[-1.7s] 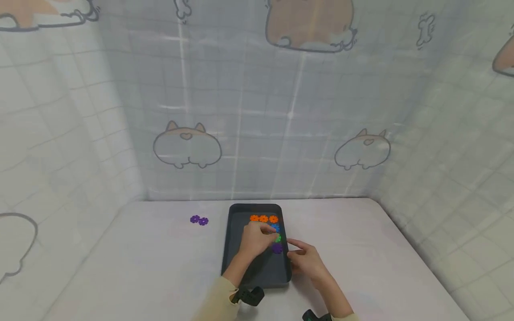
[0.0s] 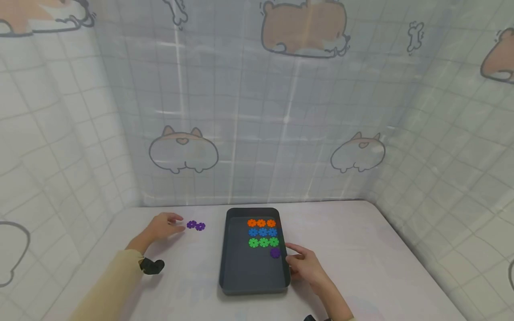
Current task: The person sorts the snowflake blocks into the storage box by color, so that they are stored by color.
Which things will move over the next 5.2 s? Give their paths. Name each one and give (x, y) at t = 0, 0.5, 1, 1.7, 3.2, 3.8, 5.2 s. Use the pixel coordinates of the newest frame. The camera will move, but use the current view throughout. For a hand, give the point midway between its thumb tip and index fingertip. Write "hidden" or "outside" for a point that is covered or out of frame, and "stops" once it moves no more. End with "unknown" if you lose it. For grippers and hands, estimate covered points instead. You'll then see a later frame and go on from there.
purple snowflake block: (191, 225) (191, 225) (191, 225) (195, 226) (213, 235) (242, 244) (275, 245)
left hand: (175, 226) (176, 233) (179, 233) (188, 226) (203, 235) (233, 240) (267, 243)

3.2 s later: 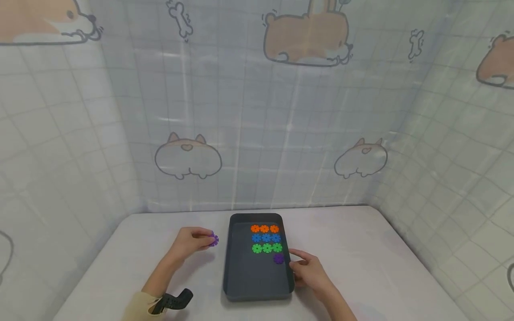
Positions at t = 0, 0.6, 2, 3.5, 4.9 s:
purple snowflake block: (214, 240) (241, 249) (275, 252) (267, 255) (270, 256)
left hand: (205, 240) (233, 246) (269, 251) (262, 254) (262, 258)

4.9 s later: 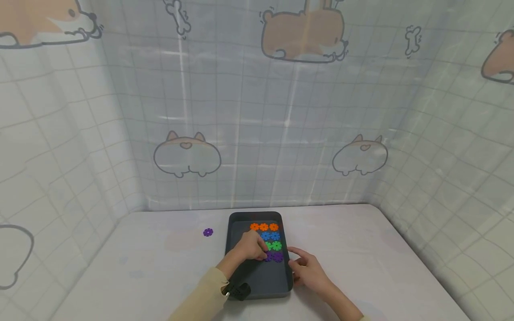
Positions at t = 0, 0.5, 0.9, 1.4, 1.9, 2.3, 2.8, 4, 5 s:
purple snowflake block: (208, 232) (208, 232) (208, 232) (208, 232) (208, 232) (208, 230) (208, 230) (236, 244) (255, 251)
left hand: (261, 258) (260, 258) (258, 252) (223, 223) (202, 229) (200, 232) (202, 234) (229, 244) (250, 251)

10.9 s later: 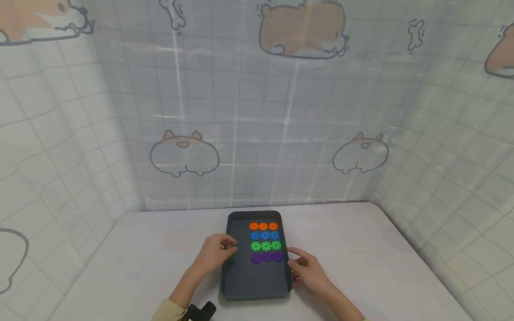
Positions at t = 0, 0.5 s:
left hand: (229, 249) (215, 249)

